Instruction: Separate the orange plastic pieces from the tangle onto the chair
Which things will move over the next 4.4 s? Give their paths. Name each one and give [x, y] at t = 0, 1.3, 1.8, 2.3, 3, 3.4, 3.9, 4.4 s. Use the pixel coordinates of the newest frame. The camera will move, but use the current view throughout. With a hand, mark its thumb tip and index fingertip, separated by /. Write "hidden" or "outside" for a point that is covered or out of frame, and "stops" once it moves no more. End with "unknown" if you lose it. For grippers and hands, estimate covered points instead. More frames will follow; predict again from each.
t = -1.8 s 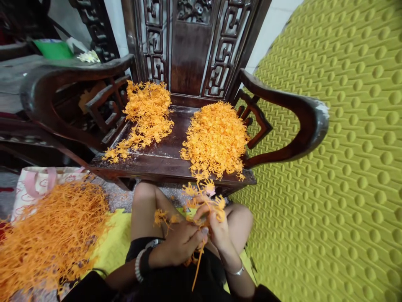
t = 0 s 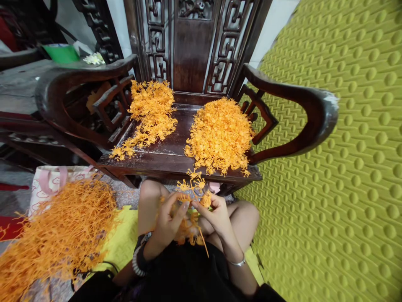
branched orange plastic sprig: [193, 201] [192, 209] [191, 209] [190, 208] [186, 215] [198, 224] [195, 221] [184, 215]
small orange plastic florets: [183, 198] [131, 184] hidden hidden [156, 200] [106, 187] [135, 193] [158, 198]
left hand: [186, 201]/[188, 199] [125, 185]/[127, 186] [166, 193]/[167, 193] [166, 197]/[174, 200] [169, 189]/[166, 203] [108, 181]/[106, 185] [169, 182]/[172, 181] [174, 188]/[174, 195]
right hand: [191, 206]/[196, 205] [194, 210]/[203, 222] [190, 210]/[201, 222] [189, 209]/[197, 221] [184, 217]/[183, 229] [202, 225]/[205, 242] [199, 221]/[203, 234] [189, 220]/[194, 234]

